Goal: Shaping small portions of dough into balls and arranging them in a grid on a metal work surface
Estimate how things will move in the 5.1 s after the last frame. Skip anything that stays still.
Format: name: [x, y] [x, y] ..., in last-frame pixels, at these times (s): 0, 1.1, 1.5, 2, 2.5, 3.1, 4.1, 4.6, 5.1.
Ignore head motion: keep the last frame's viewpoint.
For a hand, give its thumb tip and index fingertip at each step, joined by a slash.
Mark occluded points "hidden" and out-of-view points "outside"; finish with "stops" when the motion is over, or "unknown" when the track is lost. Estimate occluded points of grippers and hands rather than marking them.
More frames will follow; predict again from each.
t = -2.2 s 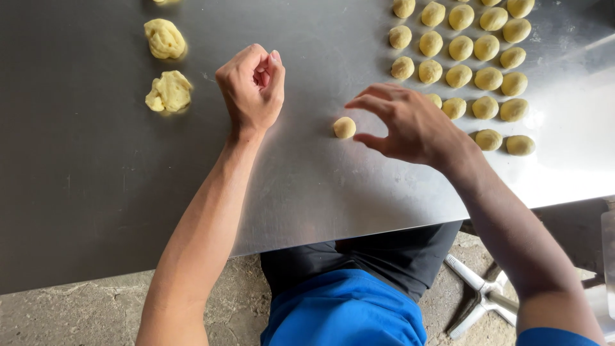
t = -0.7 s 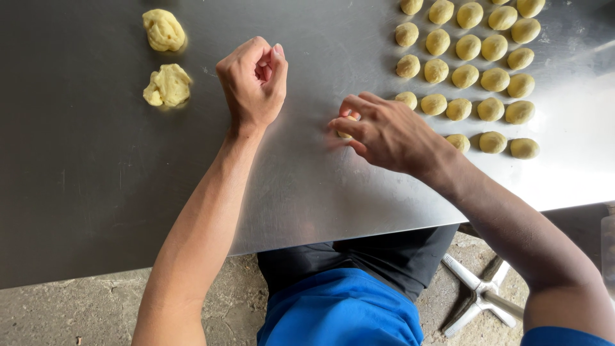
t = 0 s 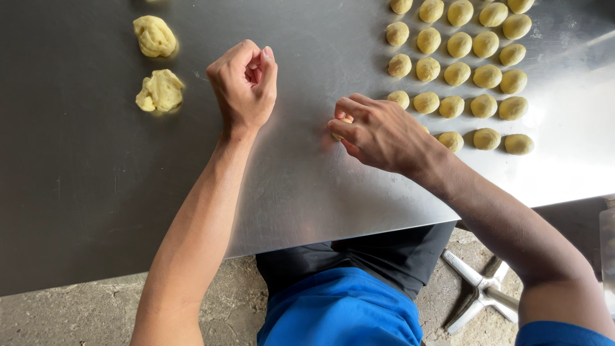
small round yellow dough ball: [341, 128] [387, 133] stops
right hand: [342, 130]/[341, 132] [385, 146]/[377, 127] [404, 141]/[410, 112] [391, 147]/[398, 117] [385, 145]/[395, 118] [418, 109]/[425, 86] [559, 85]/[567, 75] [549, 143]/[547, 135] [543, 141]/[546, 130]

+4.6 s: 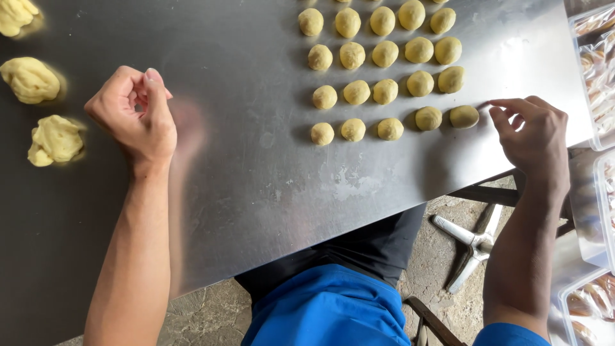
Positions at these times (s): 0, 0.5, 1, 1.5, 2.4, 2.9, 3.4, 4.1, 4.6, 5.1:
small round yellow dough ball: [352, 56] [352, 56] [352, 56] [352, 56] [334, 61] hidden hidden hidden hidden hidden
left hand: [149, 74]/[163, 101] [149, 71]/[160, 101] [151, 74]/[161, 104] [150, 73]/[148, 105] [151, 73]/[148, 107] [145, 74]/[145, 106] [144, 74]/[145, 104] [127, 74]/[140, 103] [134, 71]/[149, 99] [148, 69]/[162, 96]
right hand: [495, 111]/[493, 102] [490, 109]/[491, 98] [464, 68]/[461, 54] [366, 69]/[367, 46] [327, 77]/[335, 59] [204, 203]/[181, 154] [207, 183]/[182, 154] [203, 151]/[193, 94] [199, 138]/[179, 94] [197, 173]/[176, 135]

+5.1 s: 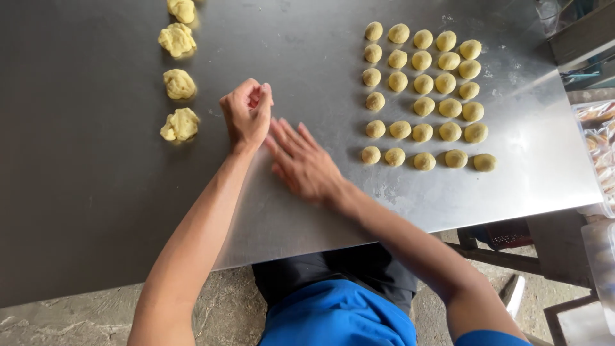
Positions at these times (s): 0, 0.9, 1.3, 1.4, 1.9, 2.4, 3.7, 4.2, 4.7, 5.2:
left hand: [264, 86]/[266, 105] [275, 118]/[266, 138] [263, 113]/[257, 134] [264, 113]/[257, 134] [258, 110]/[255, 132] [251, 108]/[249, 131] [254, 110]/[254, 132] [246, 105]/[249, 127] stops
right hand: [272, 166]/[266, 134] [302, 183]/[297, 156] [288, 140]/[284, 114] [301, 159]/[297, 131] [298, 146]/[294, 120] [283, 136]/[280, 112] [293, 185]/[285, 160] [310, 171]/[305, 147] [307, 152]/[305, 126] [302, 138]/[301, 111]

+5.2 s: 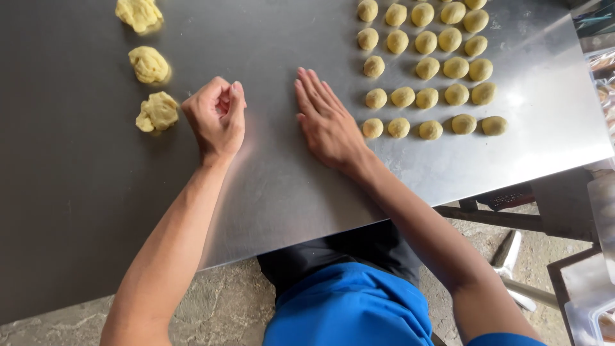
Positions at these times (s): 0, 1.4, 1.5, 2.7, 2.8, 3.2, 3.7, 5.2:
small round yellow dough ball: hidden hidden [315, 138] [311, 142] [312, 141] [311, 141] [308, 143] [412, 60]
right hand: [298, 117]/[295, 85] [284, 134]/[282, 99] [299, 124]/[292, 92] [317, 158]/[296, 136] [318, 157]/[298, 136] [316, 159]/[305, 139] [314, 149]/[312, 142] [403, 69]/[403, 55]

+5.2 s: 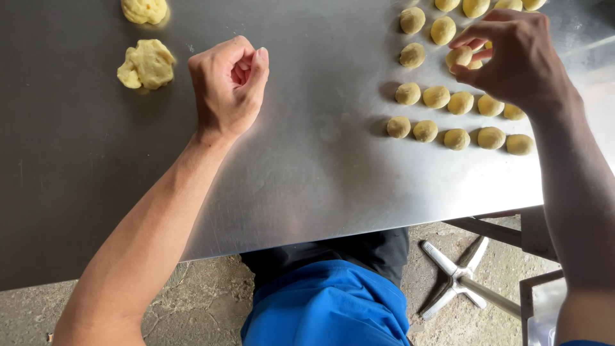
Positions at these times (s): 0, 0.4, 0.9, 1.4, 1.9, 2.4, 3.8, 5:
small round yellow dough ball: [459, 58] [440, 61] stops
left hand: [260, 48]/[244, 82] [259, 48]/[244, 82] [260, 48]/[245, 83] [260, 48]/[245, 82] [269, 57]/[251, 88] [285, 81]/[264, 95] [269, 52]/[266, 76] [203, 26]/[212, 59]
right hand: [446, 65]/[451, 50] [432, 74]/[432, 55] [449, 61]/[448, 45] [449, 58]/[444, 47] [414, 34]/[410, 17] [144, 98]/[148, 67] [266, 148]/[273, 83] [278, 145]/[284, 82]

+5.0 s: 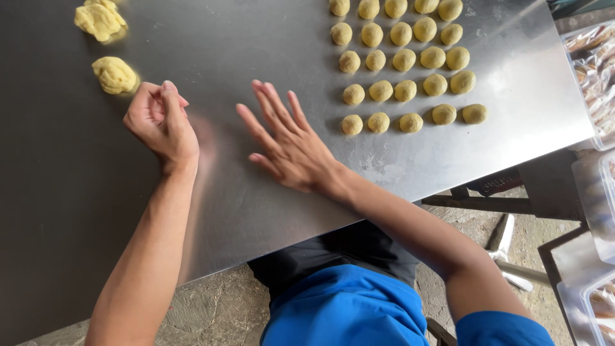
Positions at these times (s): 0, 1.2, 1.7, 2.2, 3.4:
left hand: [167, 84]/[180, 107] [139, 82]/[154, 106] [151, 77]/[166, 101] [156, 78]/[170, 101] [150, 82]/[164, 105]
right hand: [247, 164]/[238, 111] [248, 168]/[238, 115] [231, 142]/[223, 112] [223, 149]/[212, 115] [215, 127]/[207, 77]

